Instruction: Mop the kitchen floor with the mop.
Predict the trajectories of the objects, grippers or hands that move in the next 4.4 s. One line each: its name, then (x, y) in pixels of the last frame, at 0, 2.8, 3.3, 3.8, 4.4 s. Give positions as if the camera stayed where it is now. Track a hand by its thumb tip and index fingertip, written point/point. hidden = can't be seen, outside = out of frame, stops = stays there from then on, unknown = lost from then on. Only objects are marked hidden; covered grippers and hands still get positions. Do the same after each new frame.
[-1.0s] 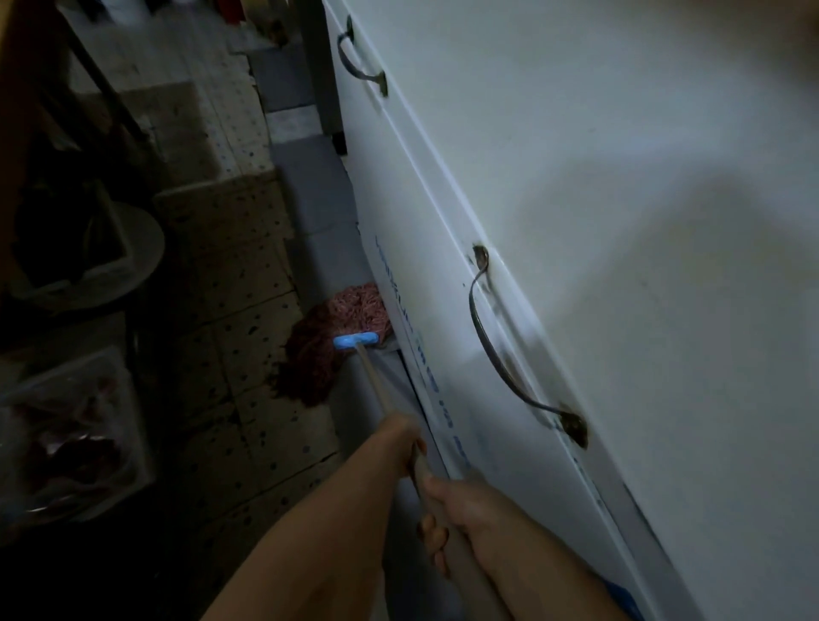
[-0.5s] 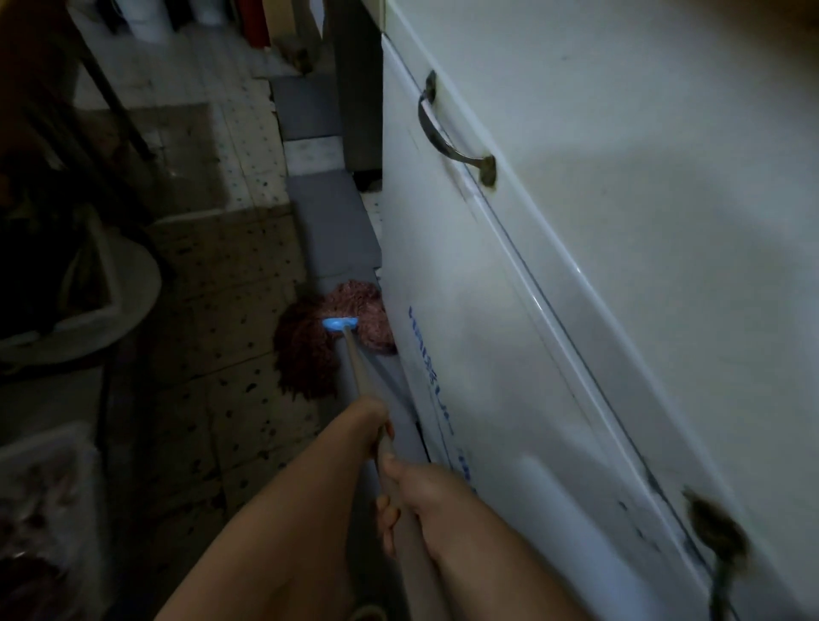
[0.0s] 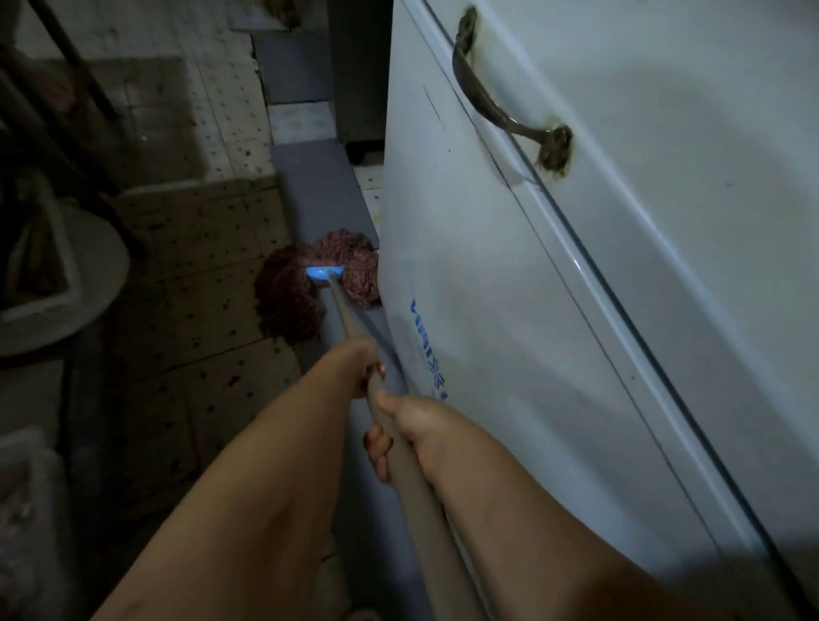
red string mop with blue grip: (329, 279) outside outside (347, 427) (290, 239)
right hand: (367, 384)/(370, 424) outside outside outside (342, 360)/(349, 385)

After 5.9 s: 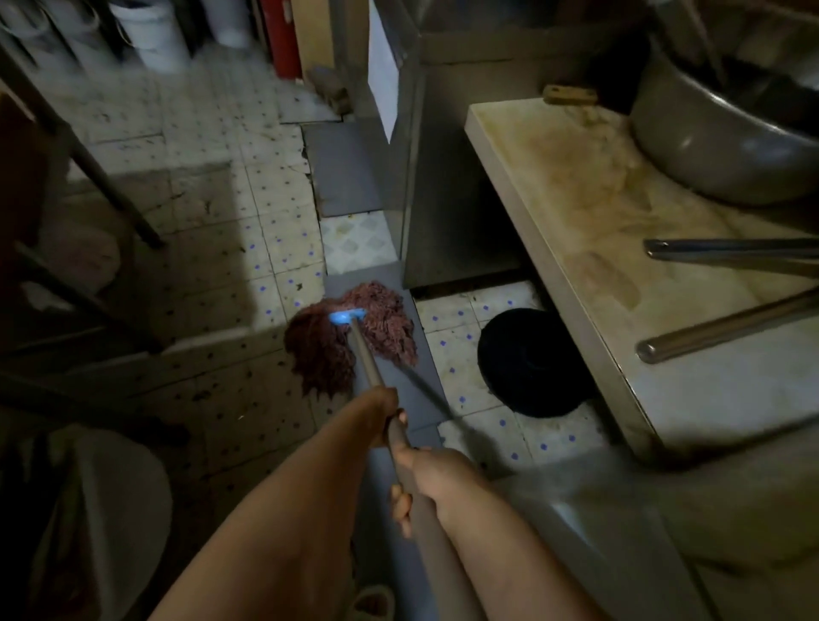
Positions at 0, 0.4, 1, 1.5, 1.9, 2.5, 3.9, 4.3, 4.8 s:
red string mop with blue grip: (351, 321) (347, 276) (416, 430) (471, 583) (409, 388) (375, 282) (241, 444) (214, 358) (211, 576)
left hand: (394, 388)/(402, 407) (385, 335)/(392, 347) (455, 533)/(470, 557) outside (441, 466)/(453, 486) (406, 354)/(412, 366) (325, 503)/(332, 520) (274, 406)/(286, 420) outside
right hand: (388, 438)/(389, 468) (384, 369)/(382, 389) outside outside (451, 534)/(451, 587) (404, 390)/(402, 407) (297, 617)/outside (248, 479)/(241, 503) outside

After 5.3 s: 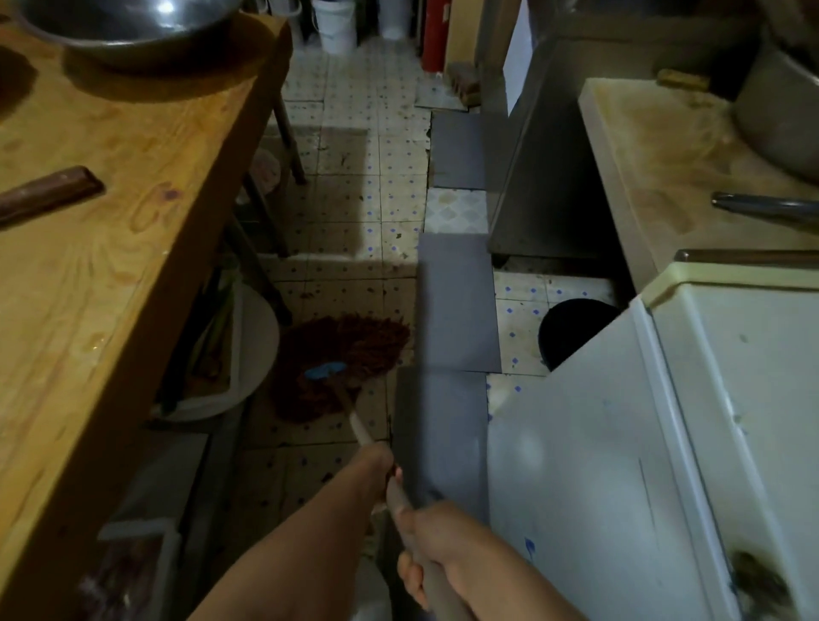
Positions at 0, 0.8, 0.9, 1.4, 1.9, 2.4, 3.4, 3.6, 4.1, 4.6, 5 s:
red string mop with blue grip: (330, 375) (319, 290) (319, 314) (300, 456) (394, 458) (388, 325) (332, 191) (316, 185) (352, 172) (400, 149) (320, 141)
left hand: (386, 452)/(399, 468) (353, 344)/(360, 357) (357, 369)/(368, 386) (344, 517)/(365, 543) (439, 541)/(452, 566) (425, 389)/(433, 399) (360, 246)/(369, 245) (342, 233)/(351, 236) (375, 215)/(388, 227) (427, 209)/(430, 200) (346, 198)/(357, 199)
right hand: (391, 509)/(391, 534) (343, 383)/(344, 395) (351, 418)/(351, 431) (346, 605)/outside outside (429, 420)/(435, 451) (367, 239)/(372, 242) (350, 230)/(352, 239) (388, 219)/(391, 221) (429, 202)/(430, 205) (339, 185)/(341, 191)

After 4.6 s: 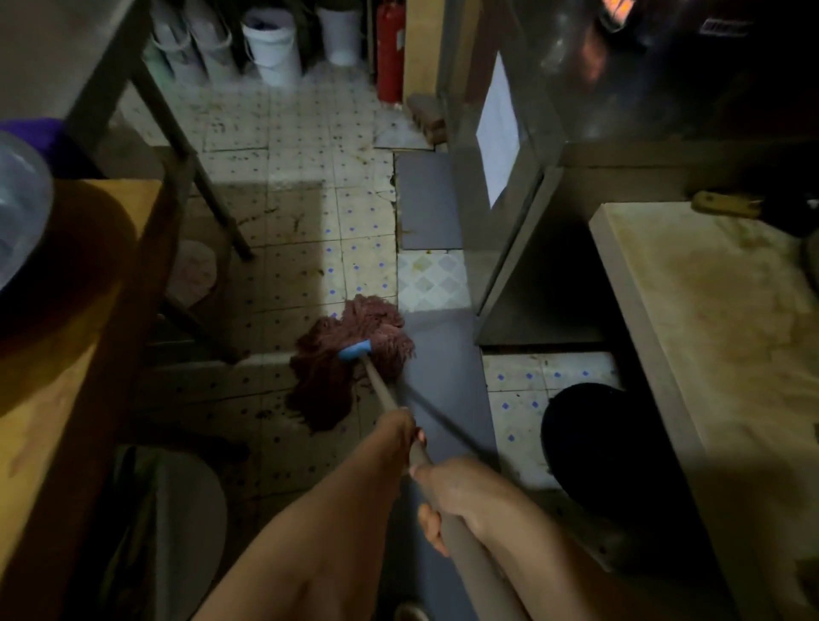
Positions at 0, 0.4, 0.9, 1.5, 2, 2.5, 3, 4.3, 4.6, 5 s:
red string mop with blue grip: (361, 355) (243, 330) (312, 319) (347, 313) (252, 336) (372, 427) (481, 553) (517, 484) outside outside
left hand: (407, 419)/(411, 424) (292, 387)/(306, 394) (355, 375)/(360, 379) (377, 374)/(381, 379) (293, 395)/(301, 399) (417, 505)/(427, 518) outside (516, 555)/(527, 586) outside outside
right hand: (412, 472)/(415, 493) (273, 421)/(276, 437) (356, 401)/(356, 419) (368, 415)/(369, 429) (286, 422)/(280, 441) (421, 593)/(419, 620) outside outside outside outside

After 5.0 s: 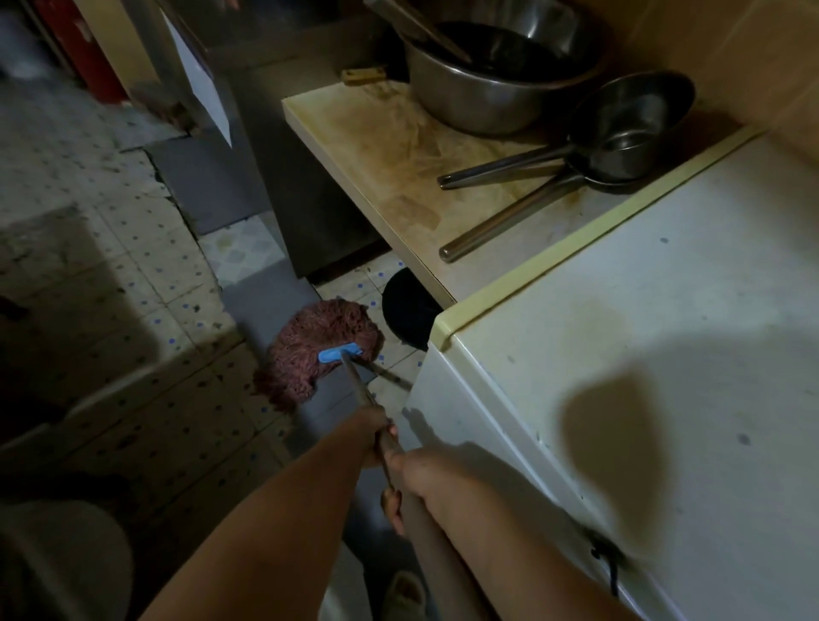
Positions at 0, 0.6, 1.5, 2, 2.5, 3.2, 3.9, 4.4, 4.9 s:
red string mop with blue grip: (343, 356) (342, 384) (226, 395) (151, 388) (184, 343) (181, 347) (254, 265) (268, 246) (200, 327)
left hand: (381, 418)/(392, 424) (357, 419)/(354, 438) (105, 480)/(133, 514) outside outside outside (95, 385)/(98, 378) (150, 346)/(151, 343) outside
right hand: (383, 438)/(385, 468) (370, 461)/(372, 484) (177, 442)/(179, 458) (70, 480)/(85, 494) (35, 485)/(76, 498) (48, 472)/(71, 475) (199, 357)/(196, 365) (235, 314)/(233, 327) (127, 410)/(136, 427)

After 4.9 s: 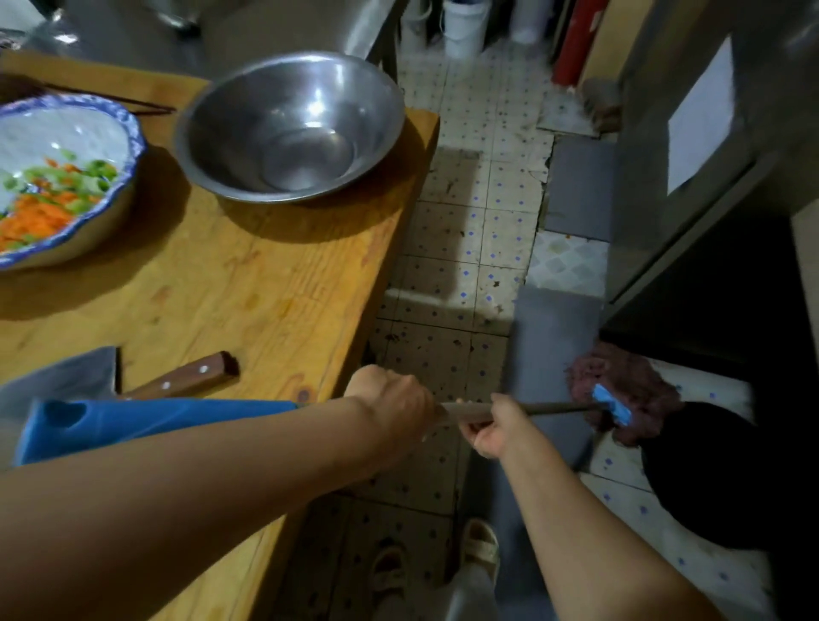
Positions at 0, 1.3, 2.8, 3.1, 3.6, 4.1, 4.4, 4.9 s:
red string mop with blue grip: (607, 406) (624, 381) (629, 562) (632, 562) (671, 573) (642, 554) (666, 558) (582, 520)
left hand: (425, 414)/(422, 395) (490, 344)/(478, 335) (445, 474)/(433, 439) (449, 483)/(437, 442) (494, 486)/(479, 450) (470, 451)/(460, 420) (497, 476)/(486, 452) (372, 467)/(365, 431)
right hand: (478, 390)/(470, 403) (523, 361)/(521, 370) (494, 463)/(484, 474) (494, 466)/(480, 475) (538, 480)/(526, 491) (512, 456)/(501, 468) (542, 476)/(534, 487) (447, 445)/(435, 454)

